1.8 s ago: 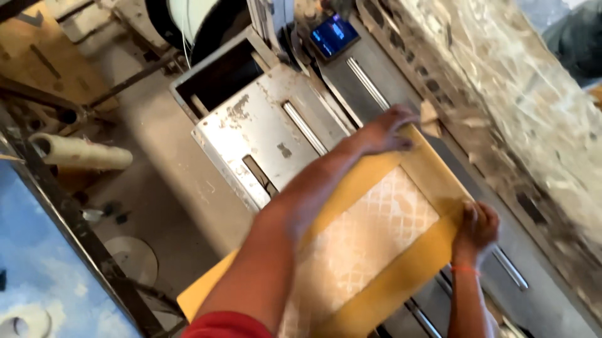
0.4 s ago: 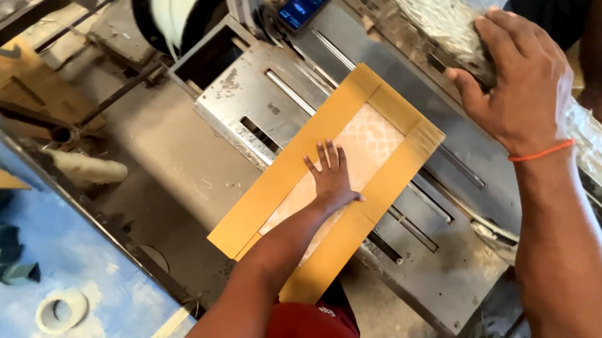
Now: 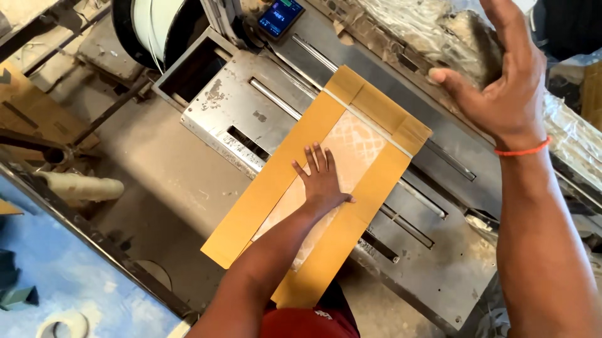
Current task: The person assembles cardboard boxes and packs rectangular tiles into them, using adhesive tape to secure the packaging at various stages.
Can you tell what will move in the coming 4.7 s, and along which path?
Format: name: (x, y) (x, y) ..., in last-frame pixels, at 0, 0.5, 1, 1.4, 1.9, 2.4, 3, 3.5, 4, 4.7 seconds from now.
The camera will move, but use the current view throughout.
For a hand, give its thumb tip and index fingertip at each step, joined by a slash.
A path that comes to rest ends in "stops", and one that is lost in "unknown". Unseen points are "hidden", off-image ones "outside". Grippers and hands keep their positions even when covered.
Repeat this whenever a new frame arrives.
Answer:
yellow cardboard box of tiles: (320, 186) (326, 181) (329, 216) (341, 198) (402, 201) stops
left hand: (354, 203)/(325, 149) (333, 238)/(306, 183) (260, 285)/(231, 289) (265, 262)/(238, 271) (237, 319)/(229, 308) outside outside outside outside outside
right hand: (429, 78)/(486, 4) (438, 55)/(475, 8) unknown

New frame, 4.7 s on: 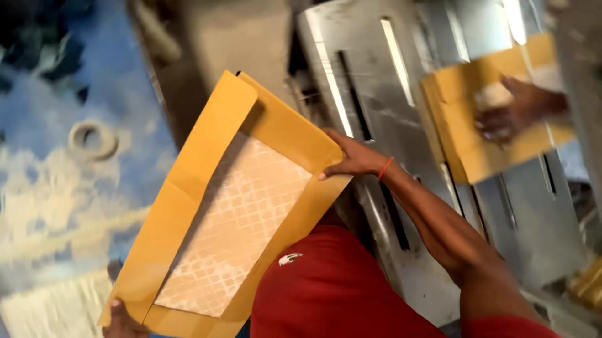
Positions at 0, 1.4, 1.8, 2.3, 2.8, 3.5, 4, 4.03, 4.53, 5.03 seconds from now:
yellow cardboard box of tiles: (230, 221) (312, 113) (346, 81) (384, 56) (390, 62) (387, 67) (395, 66) (393, 66) (386, 59) (384, 61)
left hand: (124, 295)/(132, 284) (203, 118)/(200, 126) (241, 90)/(237, 99) (280, 53)/(265, 64) (423, 2)/outside (428, 17)/outside (411, 88)/(410, 31) (410, 89)/(409, 32) stops
right hand: (322, 178)/(318, 132) (394, 126)/(409, 105) (430, 90)/(445, 72) (476, 73)/(497, 68) (486, 59)/(501, 62) (462, 68)/(492, 78) (434, 82)/(469, 90) (434, 81)/(469, 89) outside (391, 101)/(411, 108)

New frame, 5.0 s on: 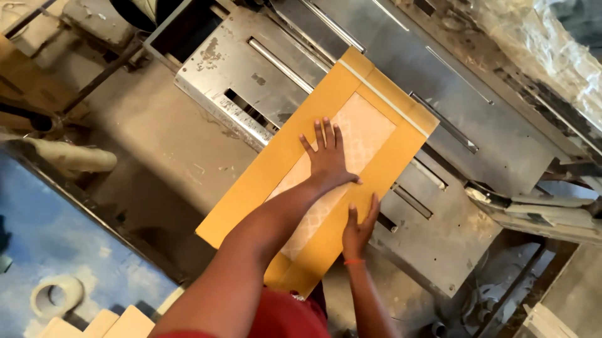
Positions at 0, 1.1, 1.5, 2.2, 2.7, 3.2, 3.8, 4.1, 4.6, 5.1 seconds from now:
yellow cardboard box of tiles: (322, 174) (347, 224) (277, 232) hidden hidden hidden hidden hidden hidden hidden
yellow cardboard box of tiles: (103, 326) (103, 326) (103, 326) (103, 326) (103, 326) (103, 326) (103, 326) (103, 326) outside outside
left hand: (360, 184)/(334, 125) (271, 259)/(259, 263) (257, 269)/(252, 250) outside outside outside outside outside outside outside

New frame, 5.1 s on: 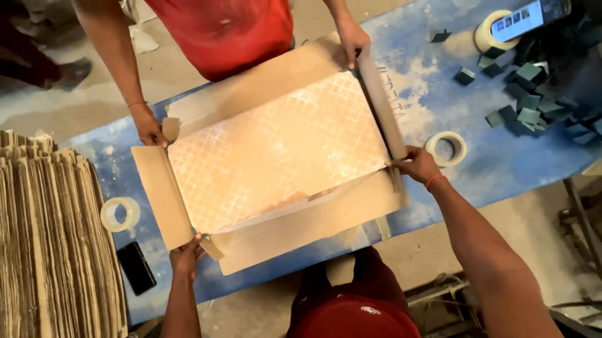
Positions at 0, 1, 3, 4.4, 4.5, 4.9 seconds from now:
yellow cardboard box of tiles: (277, 155) (259, 154) (432, 323) outside outside outside
left hand: (200, 235)/(195, 235) (201, 212)/(168, 232) (371, 194)/(365, 196) outside stops
right hand: (388, 163)/(398, 153) (382, 178)/(365, 173) outside unknown

